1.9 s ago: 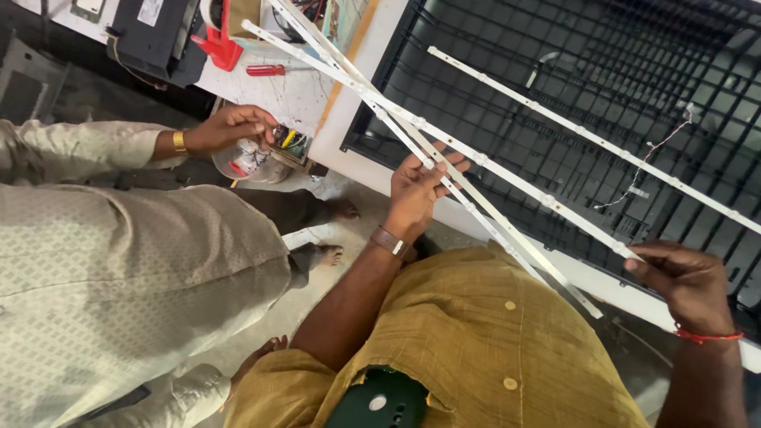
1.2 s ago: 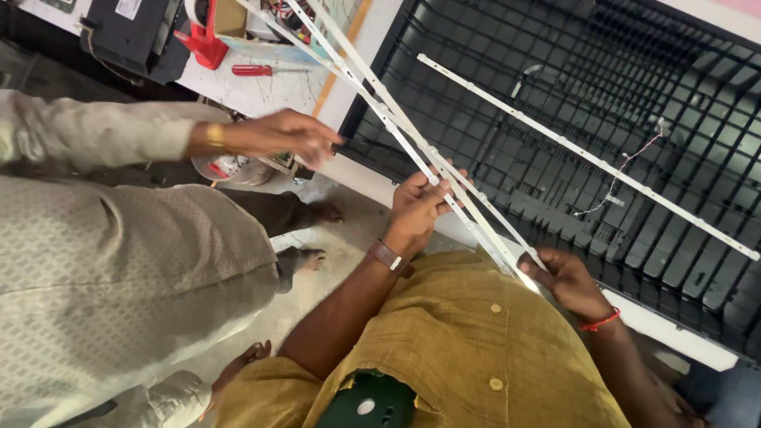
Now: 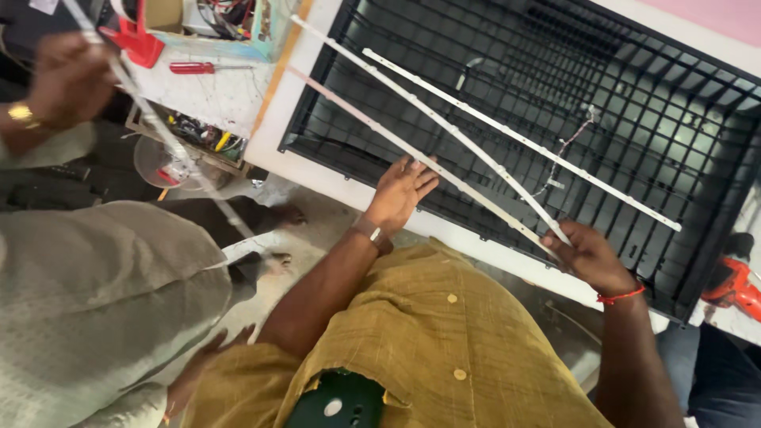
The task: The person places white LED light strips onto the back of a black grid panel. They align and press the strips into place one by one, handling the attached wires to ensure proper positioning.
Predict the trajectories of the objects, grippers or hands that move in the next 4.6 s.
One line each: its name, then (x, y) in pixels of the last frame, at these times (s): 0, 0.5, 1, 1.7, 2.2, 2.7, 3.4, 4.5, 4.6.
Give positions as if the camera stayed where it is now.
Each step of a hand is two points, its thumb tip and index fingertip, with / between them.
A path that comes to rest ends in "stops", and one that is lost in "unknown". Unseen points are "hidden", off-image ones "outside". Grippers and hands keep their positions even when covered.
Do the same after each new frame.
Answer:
white LED strip: (434, 117) (440, 146) (448, 149) (448, 168) stops
white LED strip: (419, 156) (431, 157) (452, 171) (498, 167) (554, 82) (554, 74) (535, 73) (529, 65) (529, 64)
left hand: (421, 155)/(425, 144) (452, 164)/(453, 162) (469, 164)/(452, 172) (486, 157)/(485, 164) (538, 66)/(544, 68) (494, 71)/(497, 53) (500, 58)/(508, 43) (499, 49)/(508, 30) (498, 49)/(507, 29)
right hand: (540, 238)/(543, 246) (566, 248)/(569, 246) (577, 234)/(580, 225) (608, 222)/(617, 207) (651, 122)/(661, 110) (626, 108)/(635, 91) (639, 118)/(642, 114) (638, 109)/(645, 108) (637, 105)/(643, 104)

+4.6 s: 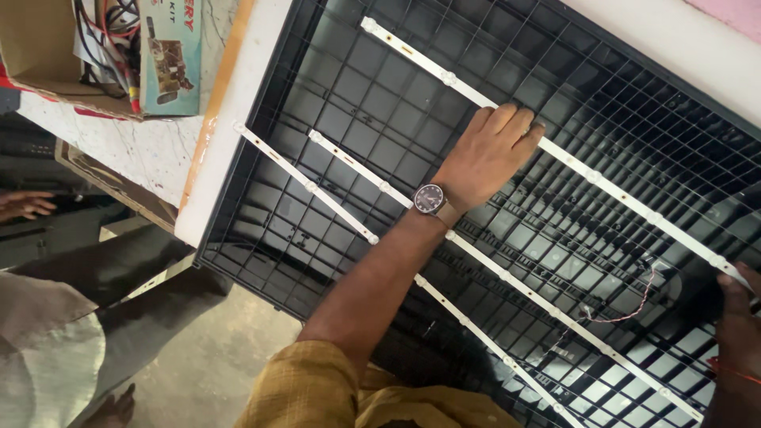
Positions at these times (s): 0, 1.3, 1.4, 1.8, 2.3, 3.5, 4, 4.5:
white LED strip: (571, 162) (564, 152) (563, 152) (560, 153) (557, 153) (560, 156) (580, 176) (569, 185)
left hand: (519, 148)/(540, 122) (513, 142)/(532, 114) (514, 140)/(532, 113) (515, 141)/(529, 119) (503, 140)/(523, 118) (499, 143)/(518, 117) (503, 141)/(522, 121) (487, 156)/(506, 137)

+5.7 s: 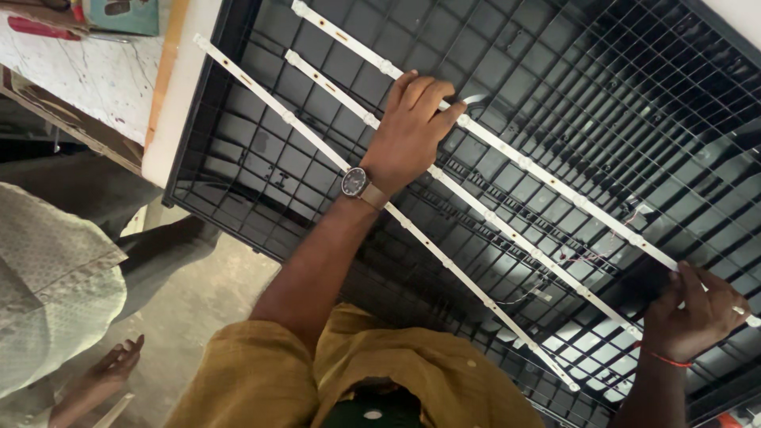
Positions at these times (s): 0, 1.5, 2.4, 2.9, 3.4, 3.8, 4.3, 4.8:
white LED strip: (529, 165) (509, 169) (503, 166) (499, 169) (498, 171) (510, 183) stops
red and white twisted wire with connectors: (565, 258) (585, 267) (551, 287) (564, 260) stops
left hand: (438, 124)/(459, 106) (582, 287)/(593, 279) (558, 294)/(560, 292) (550, 218)/(543, 208) (526, 182)/(543, 173) (516, 176)/(533, 174) (513, 176)/(520, 172) (507, 175)/(518, 170)
right hand: (679, 272)/(676, 259) (691, 274)/(704, 267) (682, 270)/(693, 262) (671, 269)/(684, 262) (669, 275)/(687, 262) (682, 284)/(705, 273) (677, 290)/(702, 277) (676, 288)/(704, 277)

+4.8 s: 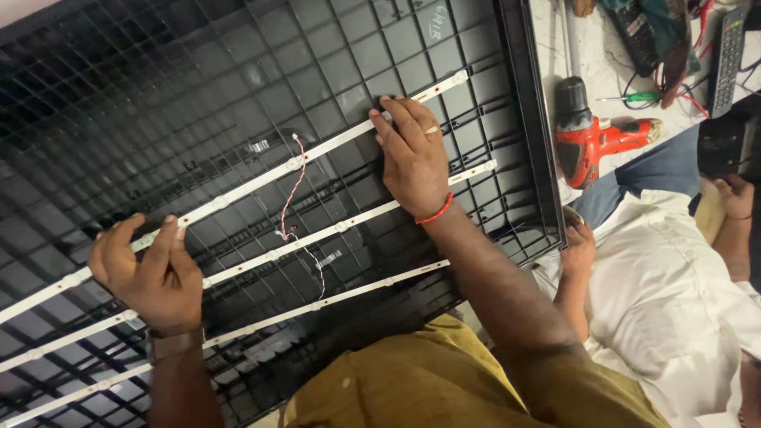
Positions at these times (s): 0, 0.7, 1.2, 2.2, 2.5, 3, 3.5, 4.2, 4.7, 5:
white LED strip: (257, 262) (257, 262) (257, 262) (278, 252) (279, 253) stops
white LED strip: (244, 190) (243, 188) (244, 186) (252, 170) stops
left hand: (179, 237)/(178, 225) (179, 235)/(177, 224) (181, 233)/(181, 222) (200, 295)/(187, 282) (190, 293)/(187, 291) (191, 299)/(186, 299) (202, 300)/(201, 295) (198, 301)/(199, 298) (202, 302)/(201, 299) (202, 307)/(200, 299)
right hand: (383, 135)/(372, 112) (388, 122)/(377, 107) (393, 120)/(380, 106) (421, 205)/(415, 191) (415, 203)/(409, 194) (413, 194)/(405, 189) (426, 194)/(408, 184) (421, 196)/(404, 188) (418, 196)/(404, 188) (412, 195)/(401, 186)

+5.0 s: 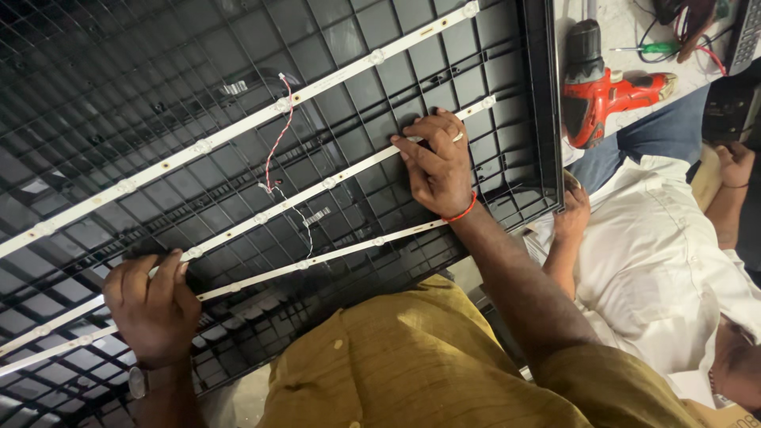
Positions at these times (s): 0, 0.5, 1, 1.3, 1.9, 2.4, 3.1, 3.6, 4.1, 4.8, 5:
white LED strip: (264, 216) (256, 216) (233, 217) (239, 211) (224, 204) (235, 200) (200, 242) (235, 234) stops
white LED strip: (208, 295) (208, 295) (208, 295) (208, 295) (208, 295) (208, 295) (208, 295) (186, 317) (226, 314) (261, 287) (274, 283)
left hand: (180, 266)/(178, 257) (163, 271)/(141, 258) (140, 282)/(117, 273) (139, 280)/(119, 270) (129, 298)/(70, 292) (141, 294)/(80, 287) (153, 316)/(91, 306) (156, 343)/(143, 338) (162, 352)/(158, 351) (188, 333)/(187, 325) (207, 325)/(206, 320)
right hand: (403, 150)/(392, 139) (388, 144)/(380, 137) (365, 157)/(366, 150) (347, 168)/(358, 154) (350, 165)/(346, 152) (324, 155)/(324, 143) (368, 219)/(353, 191) (379, 232)/(364, 225) (388, 231)/(381, 231) (415, 213)/(402, 212) (432, 203)/(421, 203)

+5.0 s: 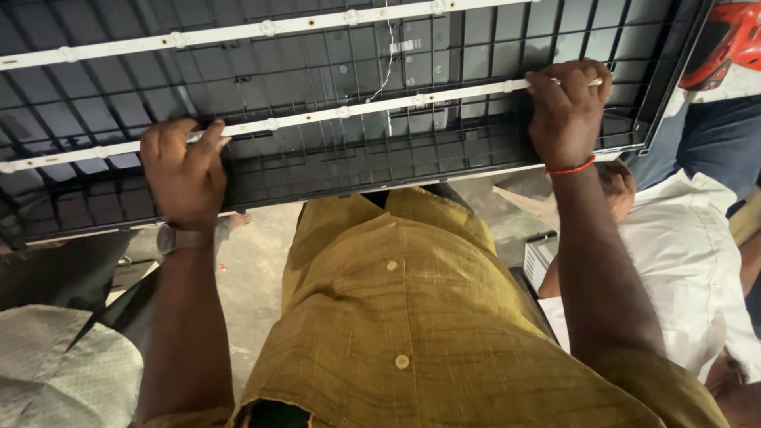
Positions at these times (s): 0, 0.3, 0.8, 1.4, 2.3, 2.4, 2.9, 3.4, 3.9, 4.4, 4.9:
white LED strip: (309, 117) (329, 114) (333, 108) (329, 106) (332, 101) (329, 100) (327, 101) (329, 105) (331, 105) (172, 229) (289, 62)
left hand: (218, 136)/(220, 126) (236, 133)/(239, 123) (233, 129)/(239, 119) (228, 126)/(223, 112) (221, 129)/(207, 111) (224, 129)/(207, 107) (224, 116)/(219, 108) (189, 148)/(200, 130) (195, 274)/(182, 260) (253, 314)/(229, 317) (253, 251)/(223, 244)
right hand: (527, 69)/(517, 61) (549, 75)/(535, 59) (549, 64)/(540, 47) (533, 75)/(525, 53) (529, 70)/(522, 52) (526, 68)/(522, 48) (497, 61)/(496, 56) (587, 60)/(587, 54) (401, 222)/(405, 118) (166, 360)/(114, 329) (331, 111)/(297, 76)

